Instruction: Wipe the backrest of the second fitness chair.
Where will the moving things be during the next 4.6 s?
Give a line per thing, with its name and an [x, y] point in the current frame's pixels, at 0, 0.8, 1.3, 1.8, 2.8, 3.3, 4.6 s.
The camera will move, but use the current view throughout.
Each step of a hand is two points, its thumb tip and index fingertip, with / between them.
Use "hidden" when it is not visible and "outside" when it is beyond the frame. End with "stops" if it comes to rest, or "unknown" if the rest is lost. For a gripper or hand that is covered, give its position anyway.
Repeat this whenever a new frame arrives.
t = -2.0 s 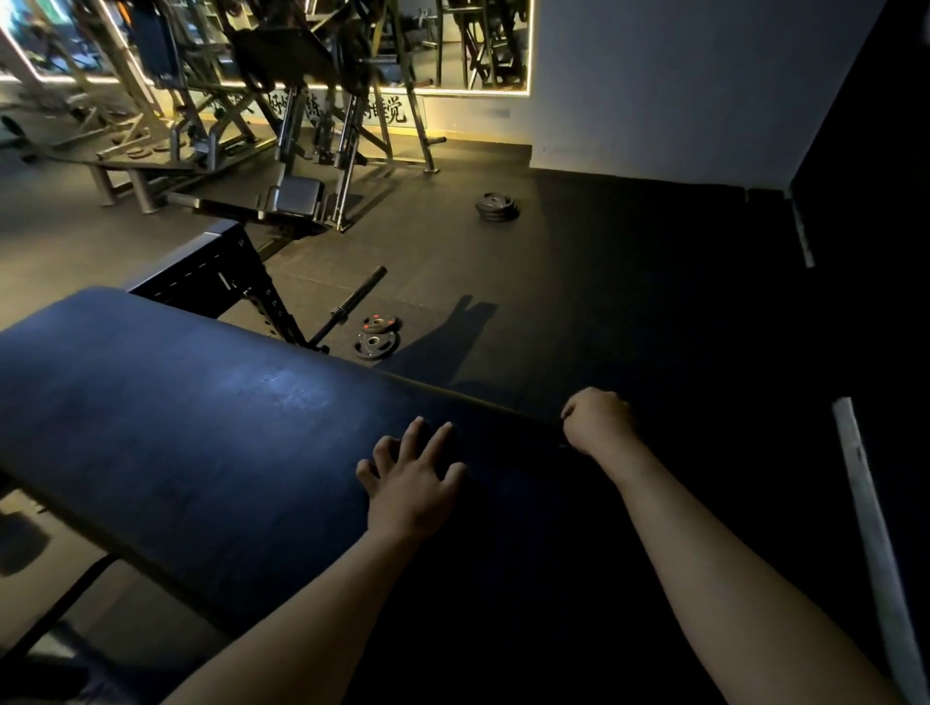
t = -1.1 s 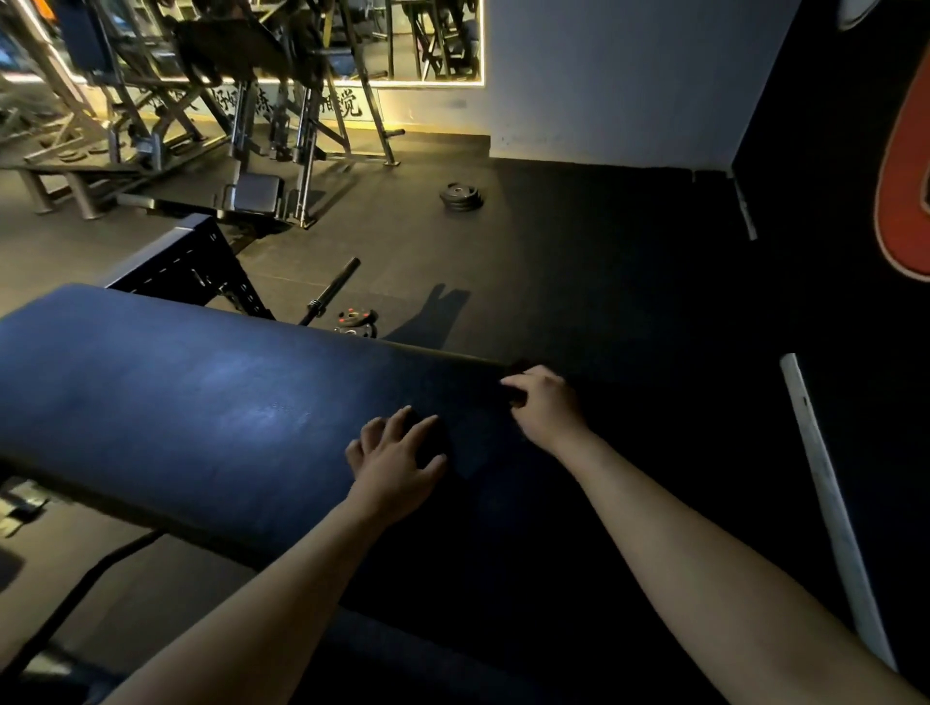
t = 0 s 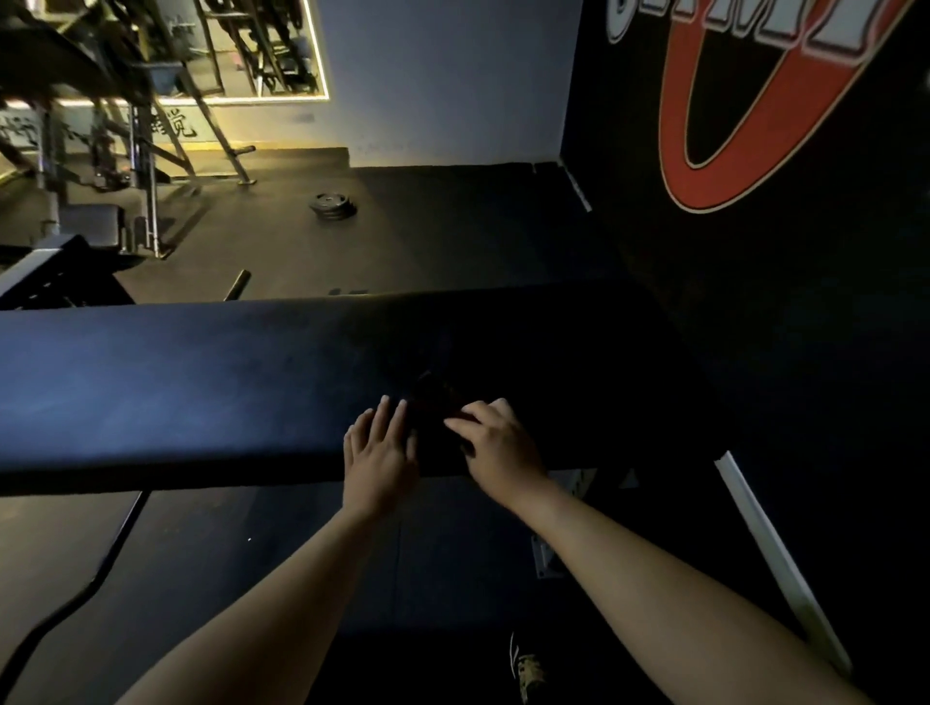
dark cleaning cloth: [443, 414] [535, 411] [459, 426] [593, 420] [635, 414] [703, 429] [583, 386]
left hand: [411, 431]/[399, 398] [411, 437]/[400, 400] [443, 462]/[426, 407] [465, 460]/[441, 408] [561, 435]/[547, 406] [565, 429]/[552, 405] [567, 406]/[536, 383]
right hand: [472, 443]/[452, 419] [562, 451]/[543, 418] [465, 453]/[446, 410] [611, 457]/[601, 410] [653, 452]/[635, 393] [712, 449]/[695, 411] [598, 411]/[573, 396]

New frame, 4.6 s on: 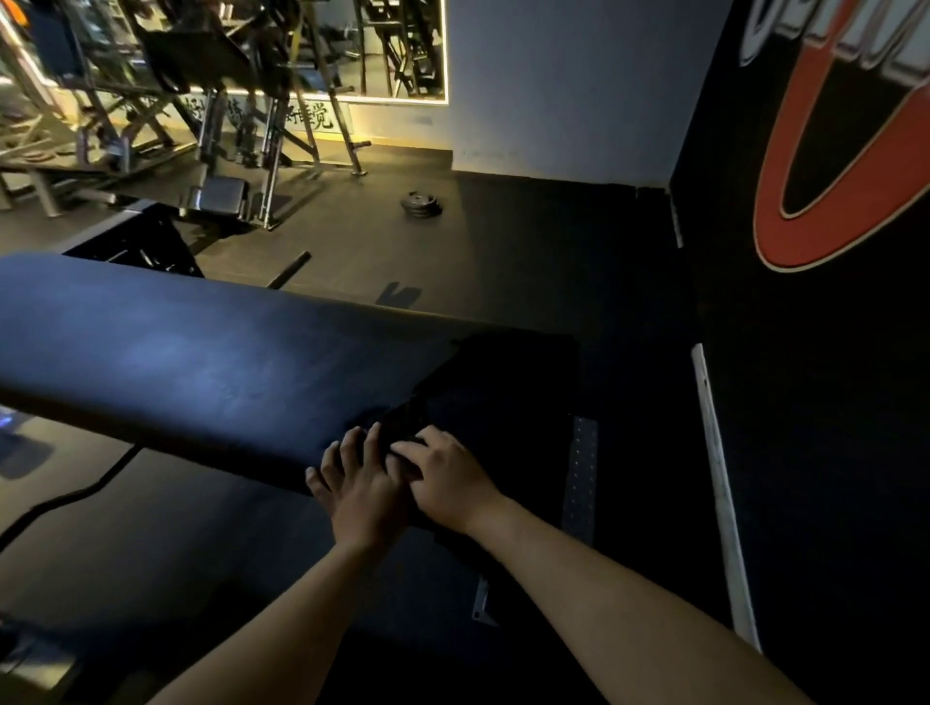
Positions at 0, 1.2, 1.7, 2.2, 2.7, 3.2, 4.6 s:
dark cleaning cloth: [407, 436] [504, 477] [535, 390] [523, 396] [529, 323] [486, 351] [484, 355]
left hand: [389, 453]/[373, 420] [481, 473]/[442, 448] [495, 466]/[462, 446] [508, 438]/[480, 413] [520, 385]/[493, 376] [491, 363]/[472, 362] [522, 364]/[490, 392]
right hand: [406, 467]/[397, 444] [524, 472]/[494, 456] [546, 408]/[521, 388] [555, 387]/[526, 381] [545, 320]/[522, 316] [506, 356]/[465, 341] [497, 350]/[474, 351]

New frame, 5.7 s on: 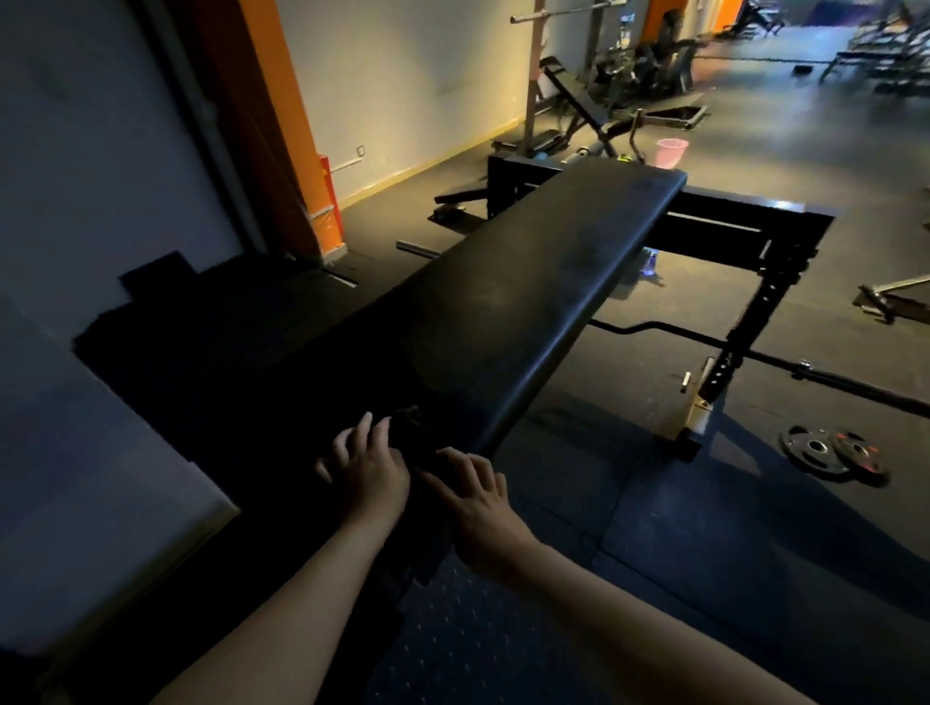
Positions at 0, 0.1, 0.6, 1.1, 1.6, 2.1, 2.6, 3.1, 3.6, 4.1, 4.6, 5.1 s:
dark cleaning cloth: [421, 454] [436, 457] [480, 419] [504, 401] [428, 493] [442, 481] [418, 437] [380, 396] [393, 335] [374, 346] [350, 381] [455, 343]
left hand: [393, 446]/[385, 419] [403, 452]/[393, 426] [412, 468]/[404, 439] [411, 459]/[403, 431] [393, 473]/[396, 439] [395, 480]/[383, 450] [386, 425]/[392, 404] [350, 414]/[341, 387] [341, 401]/[320, 378] [339, 401]/[316, 380] [344, 414]/[329, 385] [392, 399]/[379, 374]
right hand: [441, 519]/[417, 464] [463, 506]/[438, 452] [484, 452]/[487, 404] [504, 414]/[505, 386] [420, 522]/[414, 513] [434, 492]/[427, 483] [404, 437]/[425, 410] [383, 443]/[366, 396] [403, 343]/[384, 317] [378, 357]/[354, 342] [352, 389]/[329, 369] [454, 343]/[446, 325]

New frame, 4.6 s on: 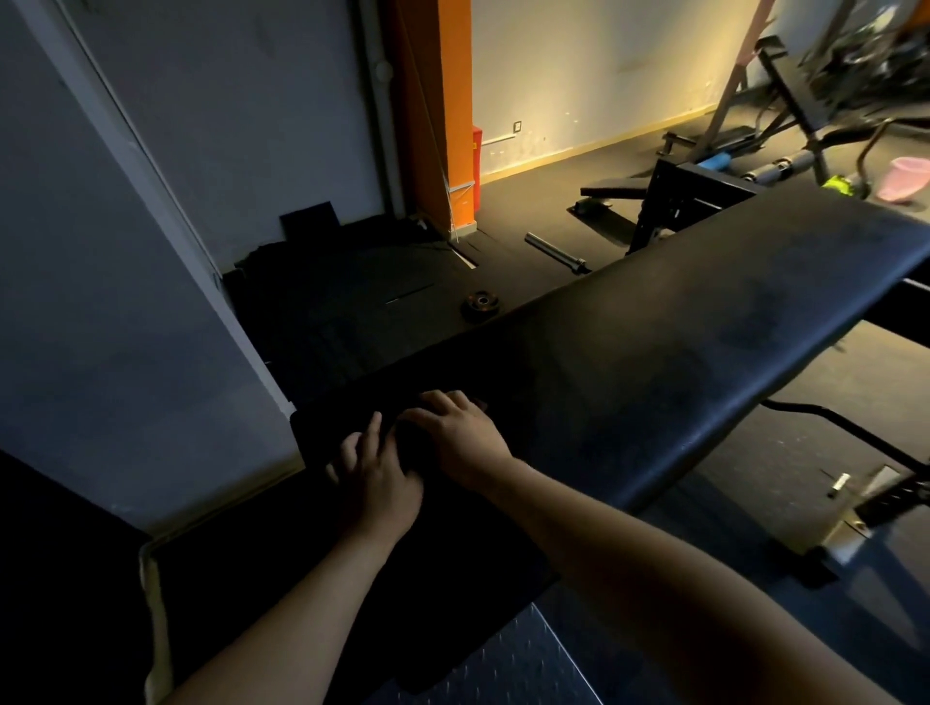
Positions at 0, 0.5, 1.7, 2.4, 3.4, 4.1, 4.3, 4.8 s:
dark cleaning cloth: [421, 429] [553, 416] [510, 465] [515, 510] [634, 523] [659, 508] [646, 522] [534, 488]
left hand: [406, 463]/[400, 421] [460, 469]/[455, 429] [474, 476]/[464, 439] [482, 495]/[475, 453] [553, 513]/[543, 474] [576, 516]/[560, 478] [580, 519]/[563, 472] [524, 528]/[523, 478]
right hand: [421, 439]/[403, 408] [552, 418]/[549, 391] [511, 493]/[507, 437] [508, 545]/[504, 490] [631, 525]/[650, 506] [655, 514]/[669, 502] [647, 521]/[651, 513] [540, 501]/[525, 466]

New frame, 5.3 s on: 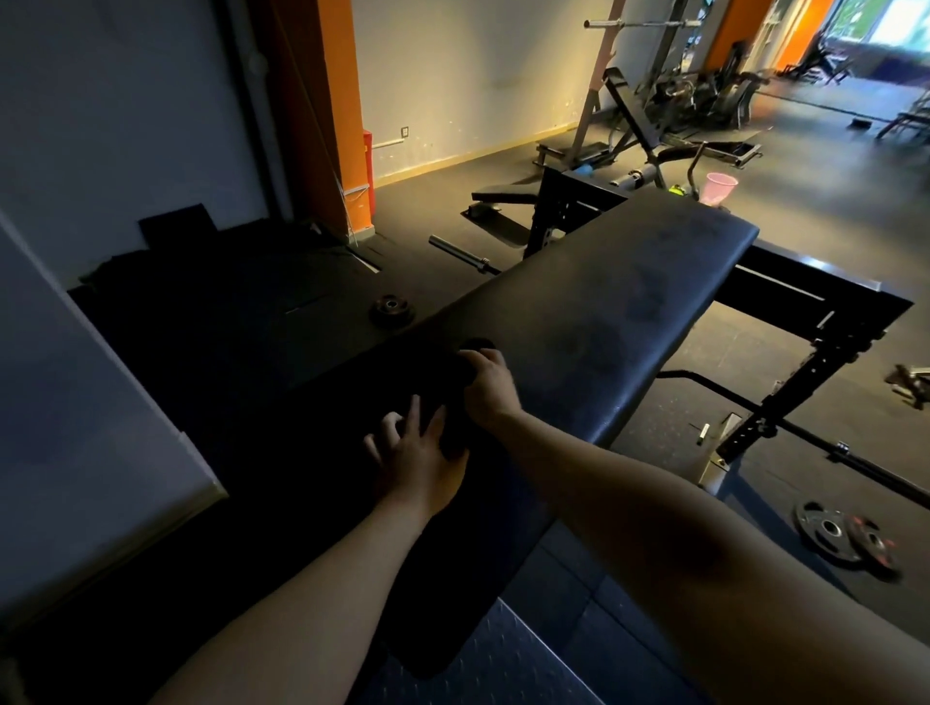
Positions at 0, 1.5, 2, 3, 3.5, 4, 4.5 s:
dark cleaning cloth: [465, 371] [566, 399] [590, 433] [453, 315] [554, 359] [629, 389] [562, 367]
left hand: [463, 439]/[449, 405] [459, 439]/[443, 405] [507, 465]/[496, 427] [506, 379]/[473, 353] [504, 379]/[474, 359] [571, 402]/[542, 375] [544, 374]/[520, 352]
right hand: [474, 385]/[463, 352] [571, 417]/[558, 382] [594, 457]/[586, 422] [458, 314]/[437, 304] [557, 364]/[542, 366] [630, 387]/[621, 396] [567, 381]/[548, 361]

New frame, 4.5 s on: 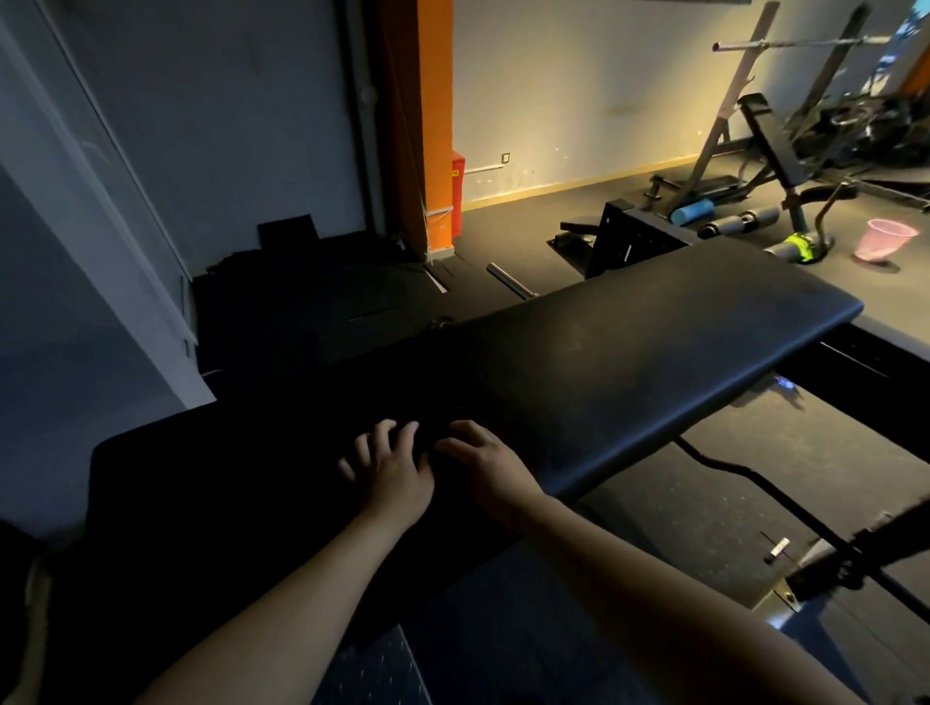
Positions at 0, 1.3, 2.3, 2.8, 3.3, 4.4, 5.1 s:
dark cleaning cloth: [450, 451] [468, 387] [565, 463] [579, 465] [577, 481] [593, 463] [528, 381]
left hand: [427, 453]/[415, 420] [432, 426]/[412, 399] [485, 480]/[474, 444] [486, 481]/[476, 446] [532, 475]/[527, 444] [539, 466]/[535, 436] [515, 413]/[503, 378]
right hand: [450, 469]/[435, 439] [464, 399]/[440, 374] [568, 485]/[565, 438] [573, 497]/[587, 441] [560, 523]/[563, 487] [580, 472]/[598, 451] [523, 386]/[522, 372]

